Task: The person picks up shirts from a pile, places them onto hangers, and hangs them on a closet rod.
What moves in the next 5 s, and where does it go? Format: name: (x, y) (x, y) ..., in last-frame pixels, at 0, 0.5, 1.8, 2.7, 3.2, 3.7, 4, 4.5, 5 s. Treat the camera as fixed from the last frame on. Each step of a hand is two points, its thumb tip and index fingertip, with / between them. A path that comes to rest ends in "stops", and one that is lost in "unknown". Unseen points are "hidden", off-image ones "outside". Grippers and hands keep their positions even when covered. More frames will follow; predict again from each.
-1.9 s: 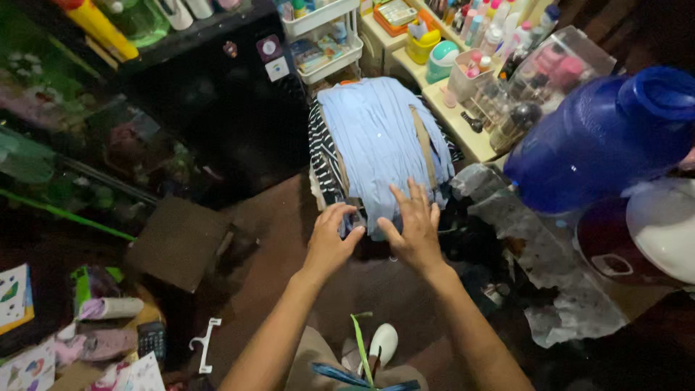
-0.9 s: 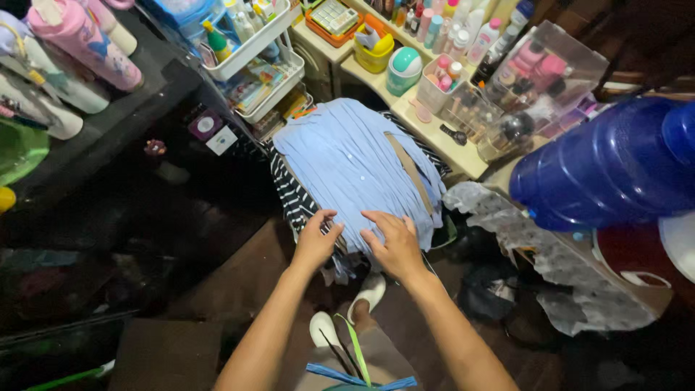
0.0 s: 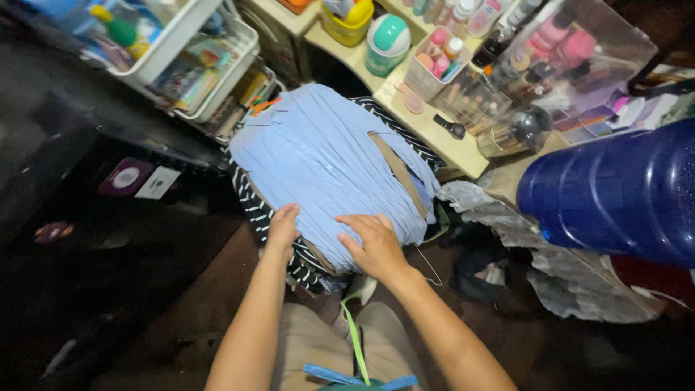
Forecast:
light blue striped shirt: (326, 174) (326, 174) (361, 175) (351, 205) (343, 239) (330, 270) (337, 287) (401, 331) (342, 307)
orange plastic hanger: (264, 105) (264, 105) (314, 149) (332, 168) (320, 184) (309, 221) (334, 244) (415, 288) (243, 251)
left hand: (297, 210)/(297, 207) (282, 201)/(272, 206) (331, 229)/(338, 235) (290, 212)/(300, 199) (291, 236)/(297, 223) (233, 300)/(243, 286) (288, 345)/(293, 334) outside outside
right hand: (340, 237)/(338, 219) (311, 219)/(312, 203) (354, 219)/(352, 197) (373, 196)/(381, 159) (356, 229)/(347, 219) (327, 331)/(314, 327) (372, 377)/(365, 375) outside (485, 367)/(476, 345)

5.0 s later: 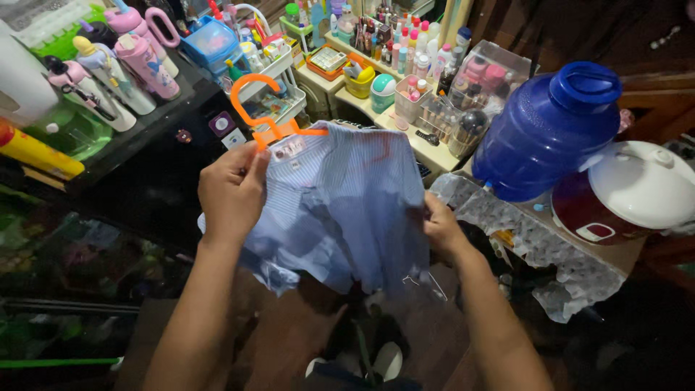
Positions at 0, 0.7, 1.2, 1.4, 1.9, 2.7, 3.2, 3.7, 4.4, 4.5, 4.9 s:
light blue striped shirt: (331, 212) (290, 282) (327, 315) (371, 305) (458, 282) (464, 271) (449, 267) (464, 264) (447, 270) (450, 269) (456, 286)
orange plastic hanger: (274, 128) (315, 226) (350, 263) (425, 248) (594, 227) (610, 213) (566, 201) (610, 199) (562, 201) (576, 200) (535, 204)
left hand: (267, 151)/(265, 144) (283, 236)/(286, 226) (308, 272)/(309, 253) (324, 264)/(323, 248) (351, 276)/(350, 266) (353, 256)/(354, 237) (333, 225)/(333, 229) (318, 247)/(323, 240) (360, 219)/(365, 213) (353, 218)/(358, 219) (348, 216)/(338, 178)
right hand: (417, 216)/(408, 196) (350, 253)/(353, 214) (370, 267)/(369, 258) (446, 256)/(454, 258) (595, 244)/(594, 243) (609, 228)/(609, 231) (570, 220)/(573, 223) (609, 214)/(612, 217) (568, 216)/(568, 219) (577, 218)/(580, 219) (544, 222)/(550, 224)

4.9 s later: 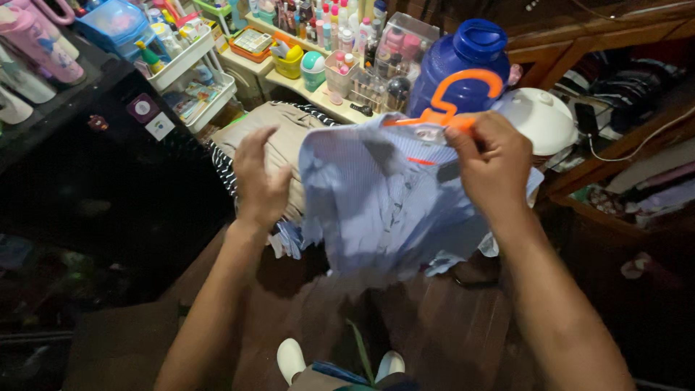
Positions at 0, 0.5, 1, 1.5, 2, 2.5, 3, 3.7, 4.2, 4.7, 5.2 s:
light blue striped shirt: (393, 201) (379, 216) (366, 220) (342, 206) (318, 172) (345, 211) (361, 188) (385, 202) (381, 183) (391, 198) (438, 209)
orange plastic hanger: (443, 116) (398, 137) (404, 143) (334, 107) (239, 63) (368, 135) (425, 104) (443, 109) (486, 94) (474, 103) (535, 102)
left hand: (291, 165)/(275, 128) (373, 155)/(373, 148) (373, 155)/(372, 136) (311, 126)/(303, 118) (237, 83)/(232, 85) (342, 146)/(338, 140) (283, 172)/(279, 167) (311, 165)/(305, 147) (302, 219)/(293, 189) (305, 171)/(297, 169) (315, 216)/(307, 211)
right hand: (452, 130)/(456, 131) (415, 150)/(415, 134) (409, 154)/(409, 142) (424, 176)/(435, 145) (416, 241)/(422, 236) (393, 167)/(403, 133) (443, 125)/(453, 118) (464, 126)/(475, 120) (502, 121)/(513, 117) (497, 120)/(507, 118) (559, 125)/(569, 118)

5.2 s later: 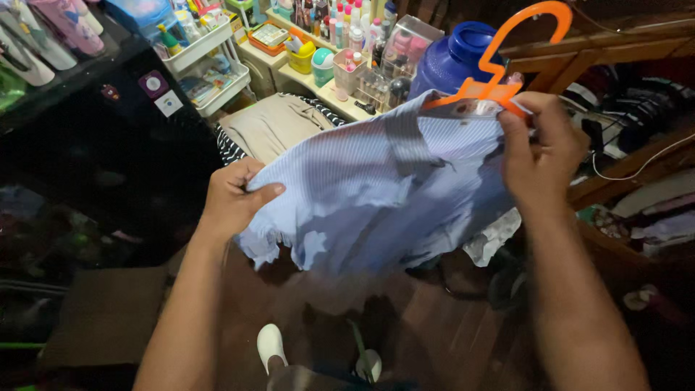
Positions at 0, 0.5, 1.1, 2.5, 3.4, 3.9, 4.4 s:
light blue striped shirt: (391, 190) (385, 210) (373, 236) (538, 288) (580, 387) outside outside
orange plastic hanger: (485, 90) (466, 129) (460, 176) (654, 209) outside outside outside
left hand: (279, 188)/(272, 182) (238, 213)/(231, 209) (298, 195)/(301, 190) (537, 263)/(521, 263) (613, 317)/(605, 306) outside outside
right hand: (507, 115)/(517, 108) (491, 148)/(502, 144) (486, 199)/(494, 194) outside outside outside outside

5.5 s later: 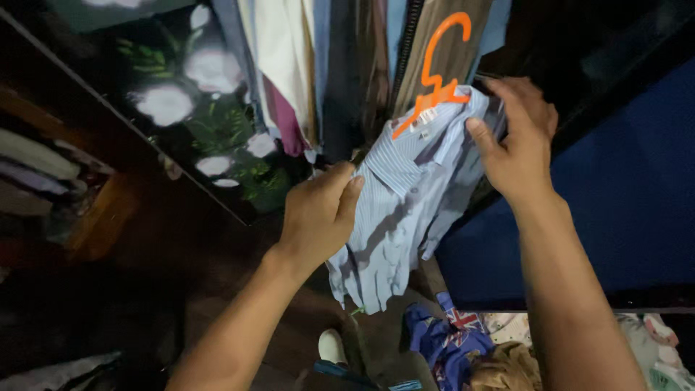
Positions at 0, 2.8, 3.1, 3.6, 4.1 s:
light blue striped shirt: (396, 201) (485, 26) (468, 14) (447, 36) (458, 10)
left hand: (360, 179)/(350, 184) outside outside outside outside
right hand: (469, 124)/(489, 86) (549, 36)/(562, 15) outside outside outside

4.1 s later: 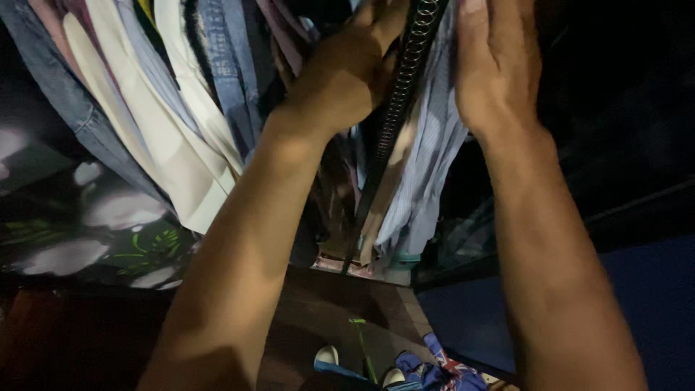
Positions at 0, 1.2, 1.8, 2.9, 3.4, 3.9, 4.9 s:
light blue striped shirt: (429, 152) (399, 160) (417, 116) (417, 116) (417, 116) hidden hidden
right hand: (481, 3)/outside (409, 10)/(410, 11) (390, 180)/(410, 125) (274, 368)/(265, 317) outside outside outside

